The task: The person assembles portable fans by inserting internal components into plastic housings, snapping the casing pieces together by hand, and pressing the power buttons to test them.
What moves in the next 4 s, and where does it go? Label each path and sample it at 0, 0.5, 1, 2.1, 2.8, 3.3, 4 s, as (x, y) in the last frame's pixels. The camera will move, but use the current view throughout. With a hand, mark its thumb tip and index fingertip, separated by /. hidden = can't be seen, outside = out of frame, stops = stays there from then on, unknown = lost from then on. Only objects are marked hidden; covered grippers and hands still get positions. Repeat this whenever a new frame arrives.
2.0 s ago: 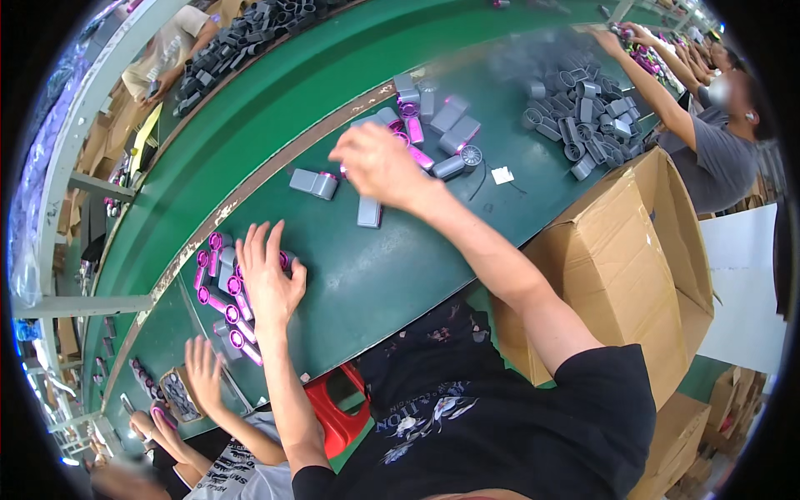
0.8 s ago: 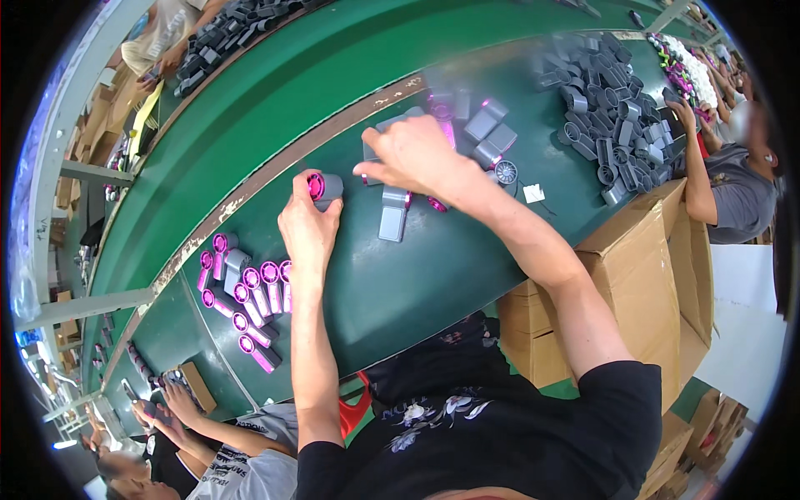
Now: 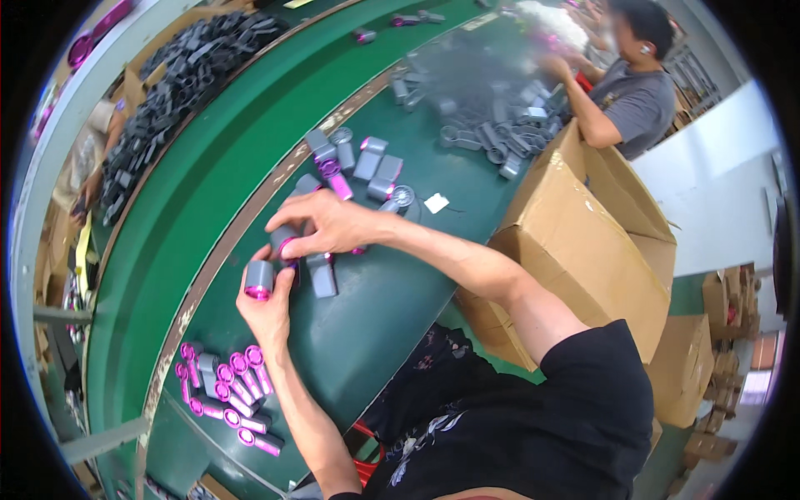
gray and magenta portable fan: (259, 279) (250, 289) (235, 313) (261, 300) (265, 283) (251, 268) (237, 281)
gray and magenta portable fan: (286, 242) (257, 267) (220, 279) (223, 286) (246, 283) (257, 282) (228, 275)
left hand: (286, 265)/(265, 250) (265, 271)/(254, 254) (254, 292)/(246, 276) (282, 270)/(252, 259) (297, 259)/(272, 252) (273, 263)/(238, 241) (267, 268)/(217, 249)
right hand: (287, 253)/(273, 228) (511, 22)/outside (319, 28)/(339, 41) (279, 270)/(255, 249) (265, 195)/(256, 224) (239, 193)/(248, 219) (253, 249)/(245, 230)

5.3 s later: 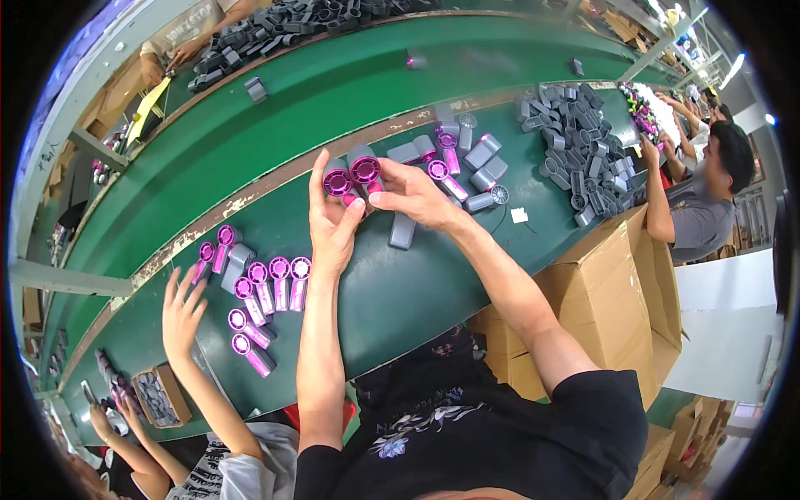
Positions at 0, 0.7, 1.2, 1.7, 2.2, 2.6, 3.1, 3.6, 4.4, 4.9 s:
gray and magenta portable fan: (342, 189) (273, 222) (259, 234) (259, 234) (259, 234) (259, 234) (259, 234) (259, 234) (259, 234) hidden
gray and magenta portable fan: (368, 174) (297, 227) (282, 232) (282, 232) (282, 232) (282, 232) (282, 232) (282, 232) (282, 232) hidden
gray and magenta portable fan: (256, 89) (256, 89) (256, 89) (217, 103) (322, 80) (361, 156) (347, 213) (348, 229) (354, 282) hidden
gray and magenta portable fan: (416, 61) (416, 61) (416, 61) (379, 74) (383, 64) (394, 141) (369, 197) (373, 206) (345, 218) hidden
left hand: (366, 199)/(324, 152) (289, 243)/(267, 206) (233, 141)/(235, 105) (217, 110)/(209, 102) (301, 81)/(297, 76) (356, 170)/(328, 131) (351, 221)/(314, 176) (357, 236)/(317, 187) (354, 276)/(329, 251) (327, 282)/(309, 257)
right hand: (370, 198)/(357, 164) (607, 44)/(617, 39) (426, 63)/(397, 47) (386, 79)/(376, 68) (369, 79)/(377, 75) (384, 161)/(384, 140) (379, 217)/(365, 181) (384, 231)/(367, 190) (352, 232)/(357, 195) (270, 238)/(275, 203)

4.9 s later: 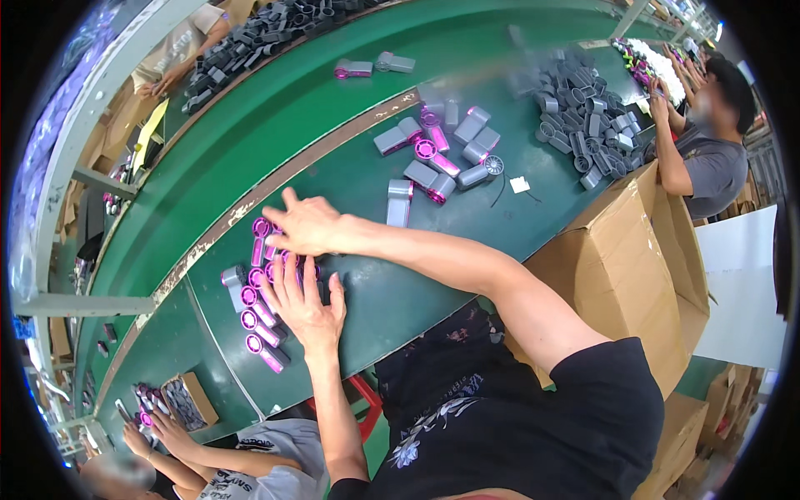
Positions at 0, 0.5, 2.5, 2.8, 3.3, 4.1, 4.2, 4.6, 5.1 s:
gray and magenta portable fan: (354, 70) (354, 70) (311, 194) (306, 200) (305, 198) (304, 202) stops
gray and magenta portable fan: (395, 62) hidden (399, 164) (402, 167) (354, 154) (318, 200) stops
left hand: (329, 277)/(306, 255) (334, 256)/(328, 235) (294, 212)/(307, 200) (293, 215)/(297, 201) (312, 208)/(287, 190) (317, 210)/(286, 184) (314, 213)/(287, 183) (312, 215)/(280, 184) (311, 214)/(279, 185)
right hand: (271, 242)/(274, 208) (349, 91)/(351, 60) (330, 240)/(317, 196) (344, 245)/(318, 195) (338, 228)/(334, 186) (350, 216)/(337, 181) (350, 216)/(334, 181) stops

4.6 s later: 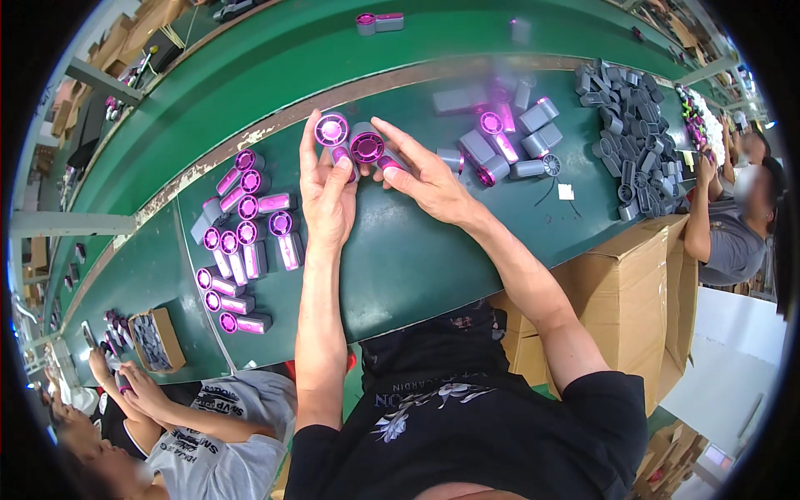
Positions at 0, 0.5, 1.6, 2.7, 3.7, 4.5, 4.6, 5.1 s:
gray and magenta portable fan: (336, 139) (336, 140) (334, 142) (299, 190) hidden hidden hidden hidden
gray and magenta portable fan: (374, 150) (374, 151) (373, 152) (344, 157) hidden hidden hidden hidden
gray and magenta portable fan: (380, 24) (380, 24) (380, 24) (380, 24) (336, 28) (353, 121) (351, 145) (349, 175)
gray and magenta portable fan: (520, 30) (520, 30) (520, 30) (520, 30) (419, 10) (628, 162) (700, 290) (596, 339)
left hand: (347, 158)/(315, 113) (348, 157)/(314, 113) (363, 158)/(315, 113) (302, 190)/(280, 169) (328, 44)/(319, 24) (387, 119)/(354, 66) (394, 133)/(356, 77) (396, 155)/(359, 126)
right hand: (386, 170)/(376, 123) (388, 166)/(378, 122) (389, 166)/(373, 122) (348, 172)/(361, 156) (406, 49)/(413, 23) (406, 131)/(413, 76) (405, 142)/(414, 90) (401, 162)/(415, 113)

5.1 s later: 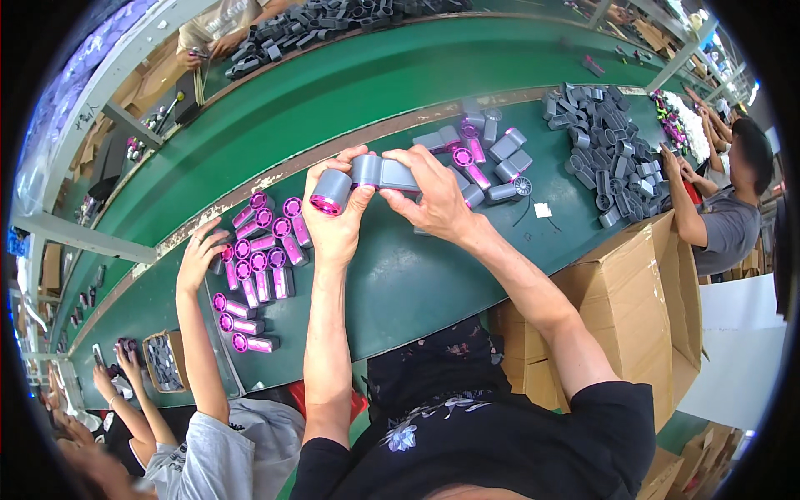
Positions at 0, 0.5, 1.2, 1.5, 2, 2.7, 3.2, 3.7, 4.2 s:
gray and magenta portable fan: (331, 192) (338, 200) (337, 192) (338, 188) (341, 187) (345, 191) (348, 195) (340, 228) (322, 297)
gray and magenta portable fan: (381, 172) (386, 175) (375, 164) (365, 170) (368, 168) (370, 171) (377, 180) (371, 210) (299, 245)
left hand: (375, 186)/(346, 166) (382, 194)/(350, 172) (357, 192)/(328, 154) (367, 207)/(330, 155) (365, 206)/(334, 159) (369, 207)/(337, 160) (368, 207)/(334, 157) (367, 225)/(328, 173) (352, 285)/(322, 256)
right hand: (383, 194)/(388, 152) (385, 197)/(385, 158) (401, 164)/(383, 153) (390, 180)/(378, 162) (392, 189)/(380, 165) (398, 187)/(383, 166) (397, 190)/(383, 168) (392, 205)/(375, 191) (329, 224)/(344, 210)

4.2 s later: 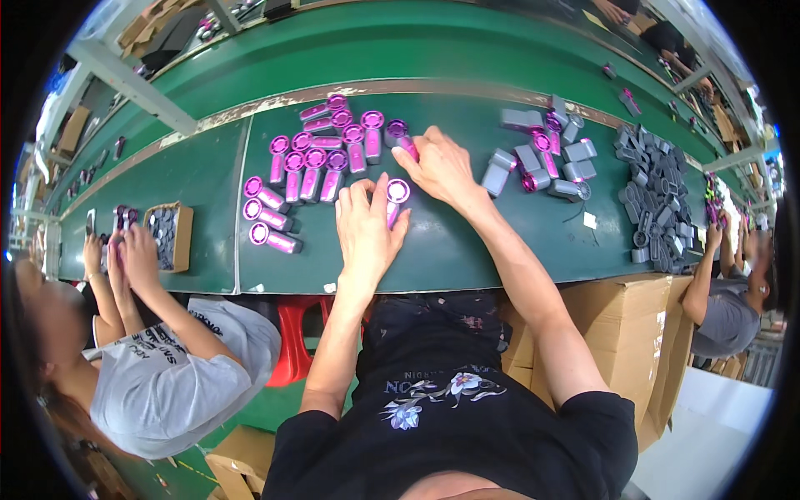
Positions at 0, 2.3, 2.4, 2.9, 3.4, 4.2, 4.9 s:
gray and magenta portable fan: hidden hidden hidden (428, 112) (412, 110) stops
gray and magenta portable fan: hidden hidden hidden (454, 125) (464, 143) (435, 114) (439, 118)
left hand: (401, 215)/(387, 174) (431, 181)/(427, 166) (438, 171)/(435, 159) (428, 133)/(421, 81) (423, 123)/(401, 102) (416, 126)/(397, 85) (417, 128)/(399, 86)
right hand: (401, 150)/(417, 144) (562, 58)/(571, 59) (550, 51)/(557, 51) (452, 129)/(448, 125) (482, 139)/(465, 122) (437, 128)/(430, 114) (444, 130)/(431, 114)

